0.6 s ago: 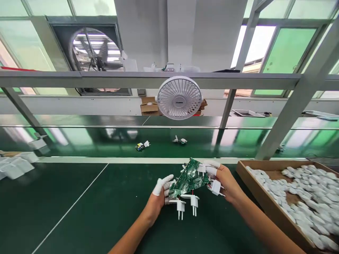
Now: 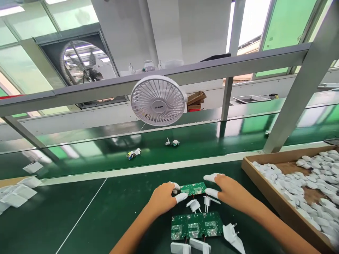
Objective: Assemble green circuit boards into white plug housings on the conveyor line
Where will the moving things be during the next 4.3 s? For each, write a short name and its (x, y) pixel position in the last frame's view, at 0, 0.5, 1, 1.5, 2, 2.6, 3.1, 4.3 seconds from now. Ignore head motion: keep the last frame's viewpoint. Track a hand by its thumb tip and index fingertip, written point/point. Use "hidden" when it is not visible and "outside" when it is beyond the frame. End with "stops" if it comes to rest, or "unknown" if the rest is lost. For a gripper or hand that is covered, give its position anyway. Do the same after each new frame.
green circuit board with white plug: (187, 190) (185, 188) (184, 187) (184, 184) (162, 197) (144, 197) (140, 203) (140, 203)
green circuit board with white plug: (200, 188) (196, 187) (199, 186) (200, 183) (184, 198) (162, 205) stops
green circuit board with white plug: (180, 227) (180, 227) (180, 227) (180, 227) (180, 227) (178, 226) (181, 250) (160, 195)
green circuit board with white plug: (196, 225) (196, 225) (196, 225) (196, 225) (196, 225) (193, 226) (196, 248) (171, 190)
green circuit board with white plug: (213, 224) (213, 224) (213, 224) (213, 224) (213, 224) (207, 225) (210, 246) (184, 190)
left hand: (184, 195)/(181, 193) (189, 196)/(182, 187) (189, 193)/(188, 178) (187, 187)/(185, 174) (165, 189)/(168, 182) (144, 189)/(145, 183) (182, 232)/(184, 220) (163, 200)/(162, 187)
right hand: (210, 189)/(206, 181) (197, 193)/(192, 176) (195, 187)/(190, 178) (197, 184)/(194, 174) (180, 198)/(175, 194) (204, 233)/(193, 215) (215, 247)/(202, 244) (180, 195)/(179, 193)

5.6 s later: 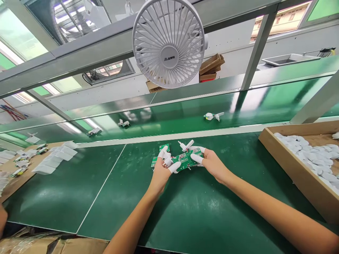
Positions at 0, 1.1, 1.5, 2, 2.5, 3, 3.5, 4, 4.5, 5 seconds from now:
green circuit board with white plug: (181, 162) (179, 154) (176, 160) (173, 162) (167, 156) (152, 154) (148, 155) (144, 154) stops
green circuit board with white plug: (195, 157) (194, 150) (190, 157) (188, 158) (194, 153) (210, 155) (209, 161) (230, 165) (231, 182) (222, 172)
left hand: (179, 162)/(167, 147) (163, 154)/(163, 142) (180, 162)/(179, 154) (179, 162)/(176, 156) (173, 161)/(170, 152) (161, 155)/(153, 143) (154, 150)/(144, 140) (183, 168)/(186, 170) (219, 191)/(223, 182) (194, 164)/(205, 164)
right hand: (190, 157)/(189, 151) (193, 151)/(188, 145) (188, 157)/(183, 151) (190, 159)/(186, 150) (193, 156)/(189, 148) (213, 149)/(210, 153) (213, 156)/(215, 155) (228, 175)/(229, 167) (317, 156)/(318, 153) (315, 160)/(315, 153)

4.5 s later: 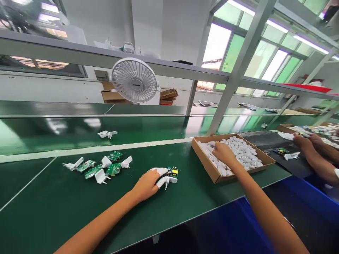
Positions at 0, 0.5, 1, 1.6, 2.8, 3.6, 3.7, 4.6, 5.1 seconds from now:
green circuit board with white plug: (173, 172) (168, 169) (168, 168) (168, 170) (168, 169) (161, 171) stops
handful of small white plastic pieces: hidden hidden hidden hidden (226, 151) (159, 175) (160, 176) (157, 178) (160, 185)
left hand: (164, 180)/(168, 174) (148, 165)/(156, 165) (157, 175)/(157, 181) (156, 176)/(158, 180) (163, 174)/(167, 173) (161, 175)/(162, 176) (162, 176)/(164, 177) (162, 178)/(164, 178) (163, 182)/(158, 186)
right hand: (209, 149)/(210, 148) (213, 155)/(213, 151) (215, 157)/(216, 155) unknown

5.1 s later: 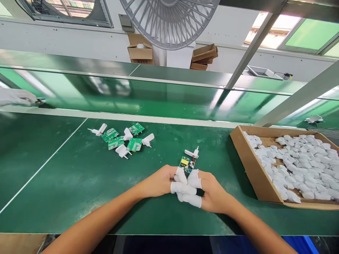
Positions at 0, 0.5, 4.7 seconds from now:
handful of small white plastic pieces: (185, 189) (186, 182) (188, 180)
left hand: (191, 192)/(182, 189) (186, 184)/(178, 187) (187, 197)/(175, 190)
right hand: (184, 197)/(194, 198) (182, 190)/(190, 183) unknown

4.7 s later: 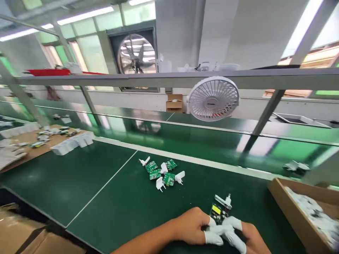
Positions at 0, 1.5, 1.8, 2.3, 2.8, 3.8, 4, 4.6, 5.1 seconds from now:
green circuit board with white plug: (218, 212) (204, 200) (202, 203) (209, 209) (210, 211) (204, 199) stops
handful of small white plastic pieces: (222, 230) (239, 208) (238, 210) (237, 211) (230, 209) (219, 201) hidden hidden hidden
left hand: (224, 252)/(209, 242) (195, 197)/(201, 194) (208, 213)/(201, 192) (206, 216)/(214, 200) (211, 219)/(210, 199) (211, 209)/(213, 201) (212, 209)/(215, 199) (210, 210)/(214, 194) (210, 213)/(215, 196)

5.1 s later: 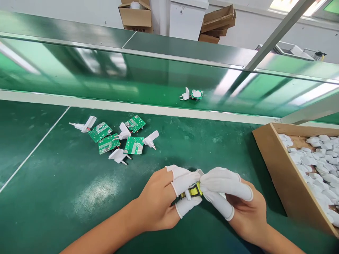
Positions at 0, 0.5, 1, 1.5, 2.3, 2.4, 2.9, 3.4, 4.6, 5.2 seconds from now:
green circuit board with white plug: (191, 192) (185, 185) (185, 190) (191, 181) (180, 165) (180, 166) (195, 188) (190, 181) (193, 179) (192, 178)
handful of small white plastic pieces: hidden (211, 186) (210, 177) (210, 169) (206, 184) (207, 189) hidden hidden hidden hidden
left hand: (194, 199)/(205, 181) (196, 199)/(203, 181) (196, 202)/(204, 185) (200, 208)/(198, 159) (175, 168)/(186, 156) (175, 167)/(189, 162) (203, 220)/(202, 169) (197, 208)/(194, 160) (199, 200)/(196, 158) (197, 200)/(195, 156)
right hand: (209, 197)/(207, 188) (209, 194)/(207, 181) (208, 195)/(206, 187) (205, 178)/(200, 156) (213, 195)/(201, 191) (210, 198)/(207, 192) (216, 196)/(212, 197) (213, 190)/(213, 179) (206, 184)/(201, 184) (212, 182)/(205, 179)

